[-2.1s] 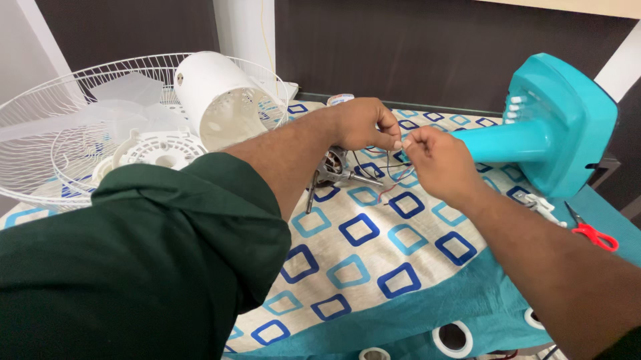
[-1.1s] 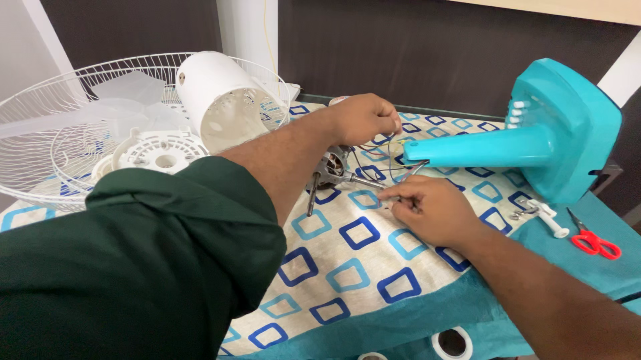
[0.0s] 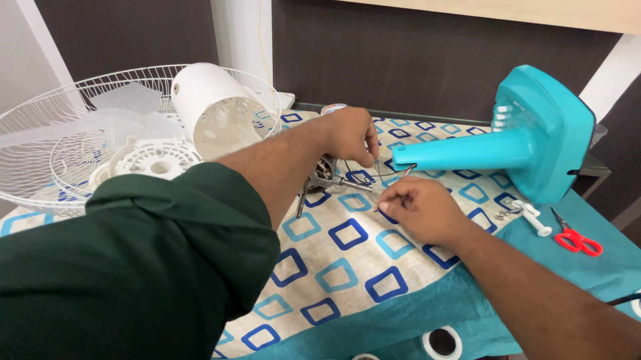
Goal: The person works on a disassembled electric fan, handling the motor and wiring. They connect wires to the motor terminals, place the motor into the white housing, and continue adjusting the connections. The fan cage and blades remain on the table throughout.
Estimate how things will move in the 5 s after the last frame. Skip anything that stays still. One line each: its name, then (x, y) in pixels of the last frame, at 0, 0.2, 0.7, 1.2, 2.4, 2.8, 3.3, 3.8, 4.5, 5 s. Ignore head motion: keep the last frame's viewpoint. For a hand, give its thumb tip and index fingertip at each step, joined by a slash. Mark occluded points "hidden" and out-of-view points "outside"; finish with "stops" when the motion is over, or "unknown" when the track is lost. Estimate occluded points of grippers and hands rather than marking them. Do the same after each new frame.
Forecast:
left hand: (366, 166)/(369, 158) (365, 164)/(365, 160) (380, 160)/(378, 155) (382, 160)/(381, 155) (383, 161)/(375, 162) (384, 164)/(377, 162) (378, 163)/(377, 161) (381, 163)/(377, 162) stops
right hand: (381, 208)/(378, 205) (406, 182)/(402, 178) (386, 161)/(387, 159) (383, 160)/(379, 168) (392, 159)/(392, 153) (388, 155)/(393, 156) (391, 153)/(390, 162) (406, 146)/(399, 159) (393, 154)/(392, 172) (398, 167)/(398, 154)

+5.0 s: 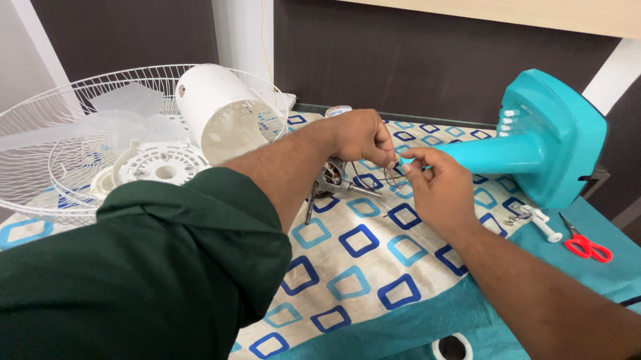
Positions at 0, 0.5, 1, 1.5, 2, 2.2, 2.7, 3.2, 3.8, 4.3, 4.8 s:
left hand: (391, 167)/(388, 165) (390, 170)/(387, 167) (389, 171)/(383, 168) (391, 168)/(385, 165) (389, 167)/(381, 168) (386, 165)/(379, 165) (384, 148)/(385, 147) (364, 118)/(365, 122) (358, 132)/(359, 129) (347, 203)/(341, 162) (353, 217)/(346, 176)
right hand: (406, 170)/(406, 157) (404, 163)/(400, 156) (399, 157)/(396, 166) (406, 152)/(403, 154) (396, 153)/(398, 165) (393, 151)/(394, 164) (435, 157)/(431, 195) (530, 193)/(562, 192) (526, 188)/(570, 179) (530, 180)/(572, 173) (530, 180)/(571, 178)

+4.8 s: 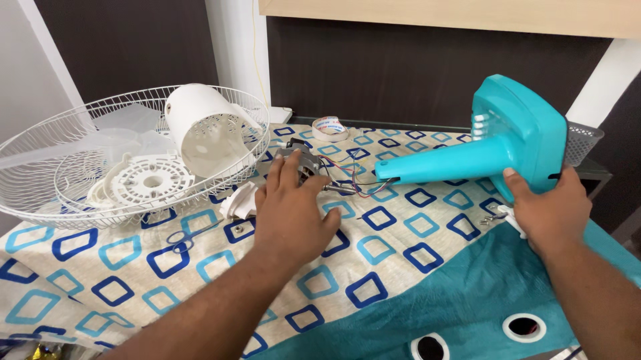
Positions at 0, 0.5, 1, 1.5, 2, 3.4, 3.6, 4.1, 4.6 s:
bunch of thin motor wires: (354, 179) (354, 179) (353, 171) (344, 165) (344, 163) (373, 170) (376, 165) (366, 168) (377, 172)
left hand: (334, 215)/(327, 177) (393, 169)/(392, 180) (361, 165)/(369, 176) (349, 158)/(355, 169) (352, 146)/(357, 162) (367, 183)/(361, 178) (369, 176)/(361, 177) (369, 191)/(359, 165) (374, 179)/(356, 171)
right hand: (508, 175)/(548, 171) (512, 171)/(548, 168) (514, 169)/(549, 163) (518, 168)/(551, 163) (518, 170)/(549, 167) (521, 171)/(556, 170) (523, 170)/(558, 171) (520, 171)/(548, 179) (519, 173)/(552, 171)

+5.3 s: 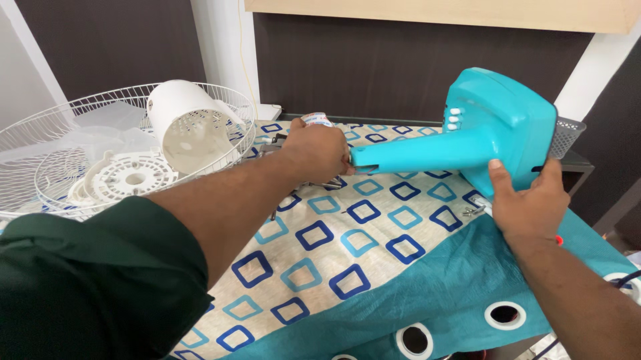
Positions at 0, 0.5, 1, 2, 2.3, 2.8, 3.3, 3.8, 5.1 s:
metal fan motor: (272, 148) (272, 148) (272, 148) (286, 160) (276, 172) (276, 172) (276, 172) (276, 172) (297, 173)
bunch of thin motor wires: (354, 168) (358, 171) (363, 164) (323, 177) stops
white cylindrical motor housing: (188, 125) (188, 125) (188, 125) (188, 125) (188, 125) (188, 125) (188, 125) (204, 125) (173, 131)
left hand: (353, 178)/(339, 175) (356, 188)/(341, 179) (366, 174)/(342, 182) (298, 169)/(267, 135) (266, 194)/(259, 187) (244, 253)/(230, 231) (184, 130)/(136, 113) (213, 105)/(168, 125) (127, 134)/(197, 139)
right hand: (495, 166)/(529, 160) (495, 166)/(527, 164) (496, 167)/(530, 161) (484, 171)/(534, 155) (486, 171)/(536, 147) (320, 225)/(327, 219) (329, 179)/(324, 207) (315, 196)/(317, 209) (312, 182)/(312, 195)

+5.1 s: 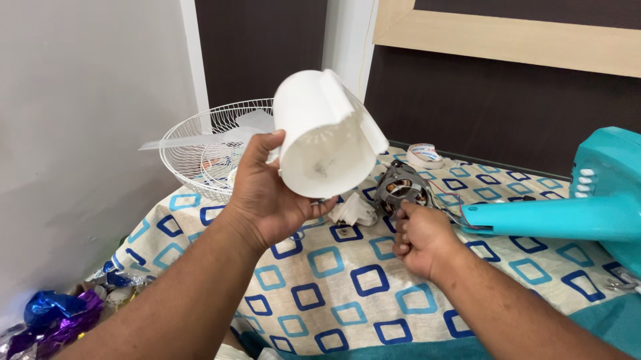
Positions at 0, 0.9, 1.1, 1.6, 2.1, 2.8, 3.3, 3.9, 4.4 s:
metal fan motor: (403, 190) (451, 181) (441, 181) (420, 195) (410, 196) stops
white cylindrical motor housing: (322, 135) (383, 140) (321, 92) (328, 123) (336, 132) stops
white round perforated motor cover: (299, 173) (299, 173) (299, 173) (299, 173) (299, 173) (282, 170) (227, 105) (242, 159) (256, 176)
left hand: (283, 131)/(321, 143) (387, 140)/(329, 136) (327, 98)/(294, 96) (329, 104)/(308, 125) (254, 91)/(253, 108) (272, 186)/(255, 172) (207, 106)/(209, 120) (223, 143)/(220, 151) (319, 146)/(308, 136)
right hand: (404, 202)/(403, 214) (446, 212)/(440, 230) (439, 211)/(436, 229) (423, 212)/(420, 227) (416, 217)/(415, 233) (424, 213)/(419, 228) (429, 186)/(440, 186) (443, 179)/(453, 171) (592, 253)/(609, 256)

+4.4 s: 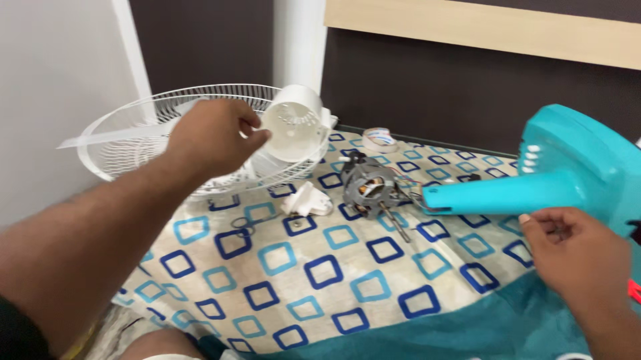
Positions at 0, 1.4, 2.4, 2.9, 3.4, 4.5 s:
metal fan motor: (369, 185) (369, 185) (369, 185) (360, 189) (382, 200) (376, 203)
white plastic oscillation knob pin: hidden (530, 268) (295, 197) (298, 209) (333, 187) (329, 195)
left hand: (265, 138)/(253, 128) (307, 235)/(315, 202) (303, 210)/(308, 214) (309, 220)/(312, 226) (330, 195)/(338, 207) (338, 200)/(341, 221)
right hand: (524, 224)/(538, 225) (515, 273)/(539, 272) (345, 183)/(374, 165) (339, 191)/(360, 183) (379, 211)/(366, 175) (354, 218)/(356, 184)

